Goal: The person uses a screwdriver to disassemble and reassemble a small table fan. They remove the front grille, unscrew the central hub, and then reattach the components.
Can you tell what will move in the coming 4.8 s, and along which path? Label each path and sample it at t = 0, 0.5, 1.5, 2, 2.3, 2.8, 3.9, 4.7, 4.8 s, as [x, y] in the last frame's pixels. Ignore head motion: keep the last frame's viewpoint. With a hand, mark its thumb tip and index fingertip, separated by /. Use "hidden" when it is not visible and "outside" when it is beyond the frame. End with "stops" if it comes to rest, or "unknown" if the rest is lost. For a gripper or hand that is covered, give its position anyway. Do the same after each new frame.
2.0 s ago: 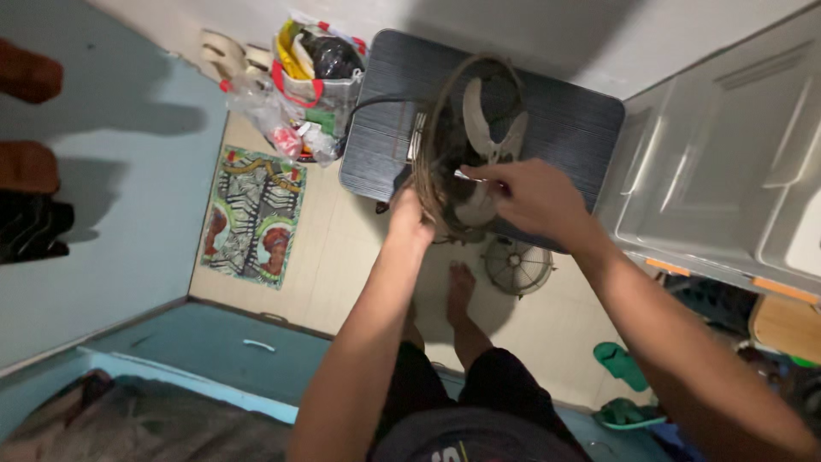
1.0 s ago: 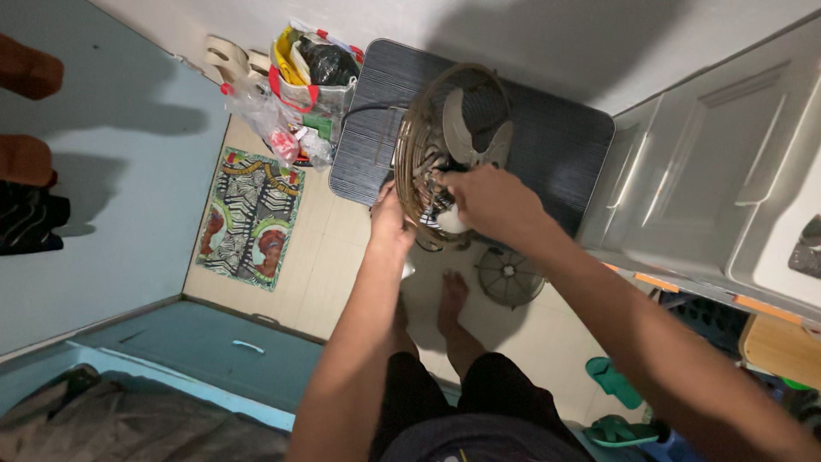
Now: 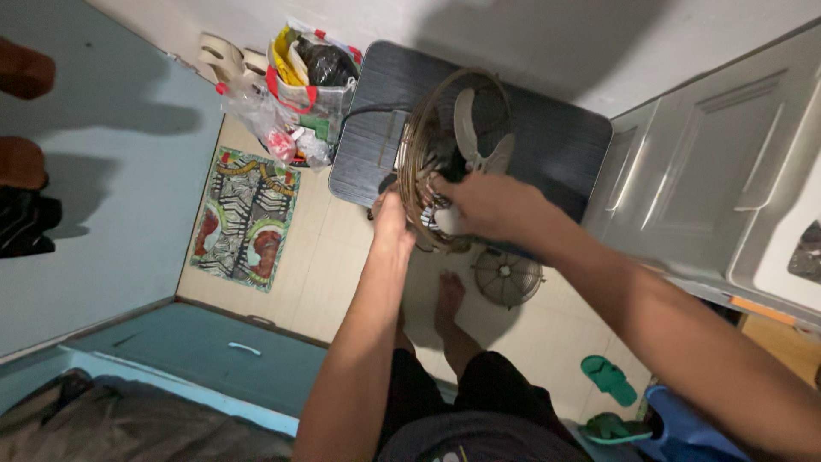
small table fan with white blades: [452, 157] [448, 161] [482, 178] [482, 178] [482, 178] [482, 178] [485, 169] [477, 190] [476, 191]
black-handled screwdriver: [446, 193] [447, 192] [505, 185] [596, 147] [611, 171] [549, 171] [542, 153] [562, 187] [566, 193]
left hand: [401, 186]/[408, 181] [399, 185]/[405, 180] [347, 170]/[355, 163] [383, 93]/[394, 81] [402, 100]/[405, 95] [419, 105]/[419, 104] [438, 98]/[452, 78] [424, 103]/[431, 107] [424, 105]/[432, 108]
right hand: [462, 219]/[437, 175] [460, 200]/[430, 185] [509, 192]/[480, 168] [596, 156]/[575, 116] [613, 186]/[600, 144] [545, 177]/[528, 151] [540, 156]/[522, 134] [543, 191]/[563, 165] [539, 190]/[583, 164]

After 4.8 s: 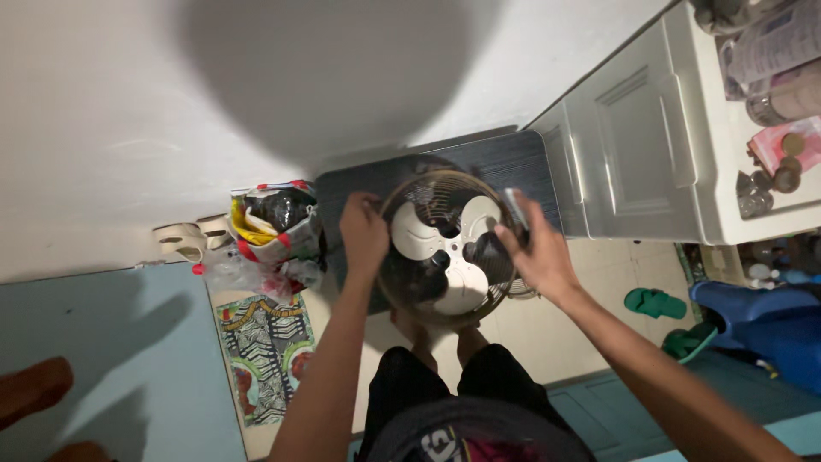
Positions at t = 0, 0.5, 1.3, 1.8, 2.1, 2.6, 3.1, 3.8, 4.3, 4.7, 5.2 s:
small table fan with white blades: [446, 246] [469, 242] [458, 241] [458, 241] [458, 241] [458, 241] [445, 245] [420, 241] [430, 239] [439, 242] [452, 241]
black-handled screwdriver: [518, 216] [560, 200] outside outside [794, 126] [527, 194] [491, 208] [439, 218] [432, 222] stops
left hand: [365, 200]/[372, 197] [423, 172]/[427, 162] [735, 108]/[746, 107] [748, 127]/[754, 125] [652, 153]/[660, 140] [371, 245]/[328, 222] [413, 248]/[410, 209] [386, 254]/[357, 229] [412, 264]/[374, 220] [416, 275]/[394, 228] [416, 258]/[426, 237]
right hand: [496, 225]/[518, 185] [538, 218]/[548, 169] outside outside [756, 146]/[764, 78] [525, 209]/[504, 178] [486, 220]/[468, 197] [451, 227]/[426, 219] [454, 217]/[435, 216] [440, 232]/[435, 224] [455, 244]/[402, 216]

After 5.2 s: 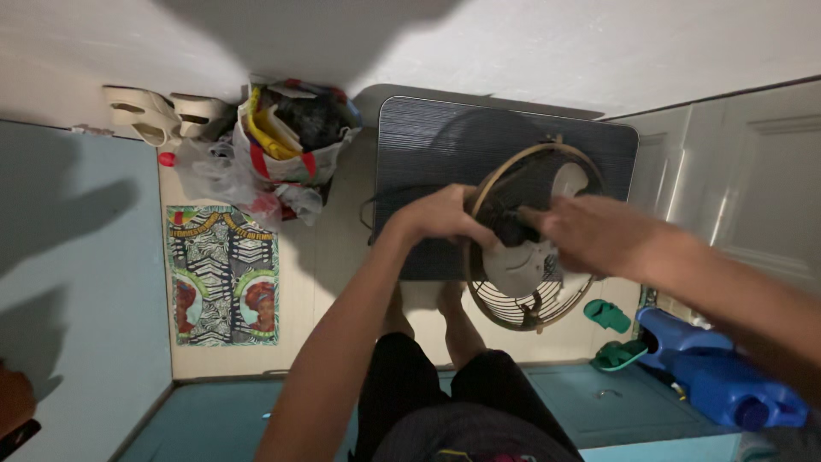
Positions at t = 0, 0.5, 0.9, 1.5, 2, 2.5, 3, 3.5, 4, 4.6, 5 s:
black-handled screwdriver: [532, 221] [541, 217] [542, 222] [543, 214] [544, 210] [550, 216] [550, 218] [546, 219] [544, 220] [541, 221] [533, 217]
left hand: [488, 245]/[490, 219] [503, 235]/[494, 181] [516, 281]/[491, 162] [515, 282]/[490, 160] [512, 282]/[488, 158] [525, 199]/[508, 173] [530, 213]/[507, 188] [534, 191]/[507, 182] [535, 185]/[505, 182] stops
right hand: [553, 246]/[496, 194] [569, 212]/[537, 196] [556, 228]/[544, 204] [569, 232]/[541, 195] [552, 219]/[553, 189] [564, 230]/[569, 211] [549, 225]/[572, 232] [558, 231]/[545, 191] [576, 237]/[559, 203] [534, 227]/[561, 219] [555, 242]/[565, 229]

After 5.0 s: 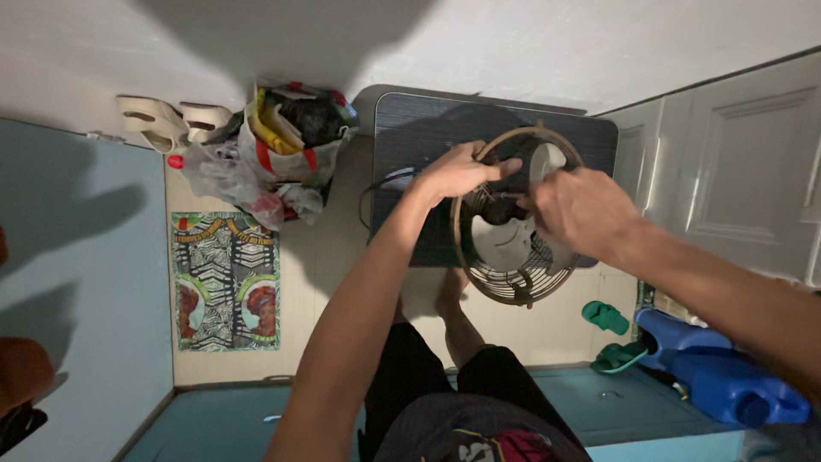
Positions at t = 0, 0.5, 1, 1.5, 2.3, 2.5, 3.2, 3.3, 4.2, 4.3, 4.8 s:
small table fan with white blades: [518, 216] [523, 217] [518, 216] [522, 215] [519, 215] [519, 215] [512, 218] [514, 218] [539, 214] stops
black-handled screwdriver: [523, 196] [531, 199] [525, 196] [525, 192] [520, 198] [516, 197] [515, 198] [517, 197] [635, 181] [638, 188] [631, 166]
left hand: [520, 167]/[496, 173] [525, 169]/[491, 178] [520, 164]/[495, 170] [520, 165]/[493, 170] [518, 163]/[493, 171] [517, 163]/[494, 170] [515, 159]/[500, 165] [517, 159]/[501, 165] [541, 195]/[571, 155] [539, 197]/[562, 163] [538, 214]/[561, 141]
right hand: [544, 217]/[553, 206] [541, 212]/[534, 184] [529, 213]/[556, 209] [520, 192]/[553, 198] [520, 198]/[548, 202] [521, 191]/[545, 193] [521, 204]/[540, 216] [525, 207]/[540, 213] [650, 181]/[638, 195] [656, 195]/[639, 192] [625, 162]/[631, 166]

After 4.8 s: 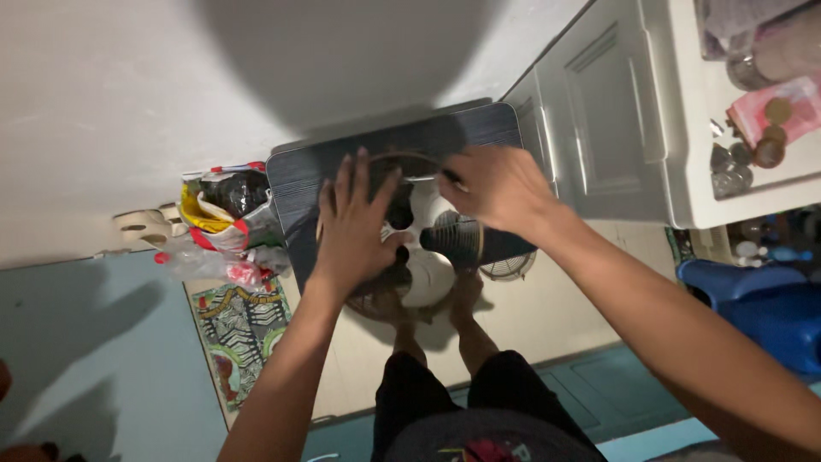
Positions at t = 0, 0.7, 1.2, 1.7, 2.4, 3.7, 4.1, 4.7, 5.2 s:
black-handled screwdriver: [452, 177] [443, 204] [438, 212] [427, 215] [433, 213] [440, 207] [426, 206] [409, 201] [414, 209]
left hand: [408, 239]/[396, 169] [401, 153]/[403, 167] [422, 157]/[418, 176] [424, 167]/[429, 160] [414, 158]/[426, 147] [409, 164]/[424, 152] [463, 169]/[453, 166] [467, 190]/[449, 180] [470, 191]/[450, 180]
right hand: [440, 177]/[456, 176] [441, 212]/[454, 204] [438, 215]/[455, 216] [441, 235]/[437, 212] [432, 218]/[456, 214] [427, 215]/[451, 216] [440, 254]/[433, 208] [425, 225]/[418, 209] [439, 230]/[429, 207]

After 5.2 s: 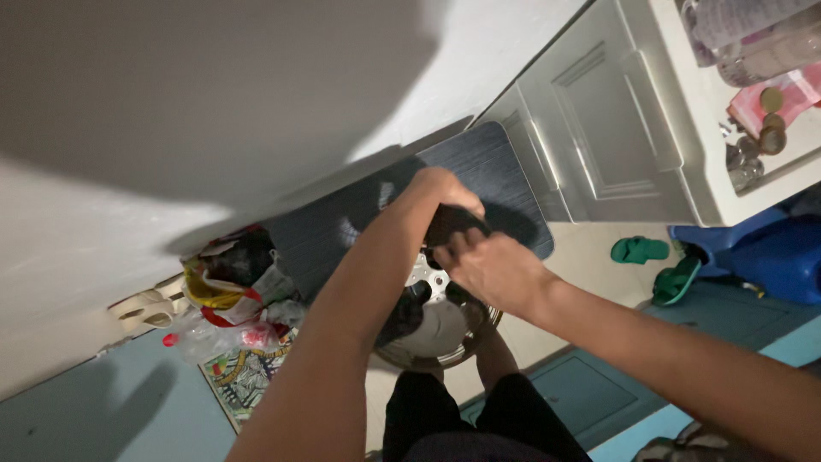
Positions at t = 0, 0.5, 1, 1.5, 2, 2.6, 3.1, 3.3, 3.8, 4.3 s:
small table fan with white blades: [434, 282] [434, 284] [436, 282] [436, 281] [435, 281] [431, 273] [425, 316] stops
black-handled screwdriver: [445, 253] [447, 254] [453, 251] [455, 256] [451, 249] [472, 226] [506, 208] [513, 211] [513, 234] [467, 294]
left hand: [483, 217]/[457, 207] [483, 219]/[458, 208] [486, 219]/[459, 208] [484, 224]/[459, 211] [481, 214]/[457, 207] [461, 153]/[460, 152] [470, 246]/[461, 238] [492, 248]/[475, 234] [441, 289]/[432, 281] [451, 314]/[444, 297]
right hand: [474, 268]/[460, 248] [456, 267]/[467, 246] [459, 252]/[477, 258] [473, 269]/[476, 263] [458, 245]/[477, 257] [474, 223]/[497, 231] [518, 202]/[522, 202] [526, 205]/[525, 207] [529, 245]/[515, 219] [480, 296]/[465, 282]

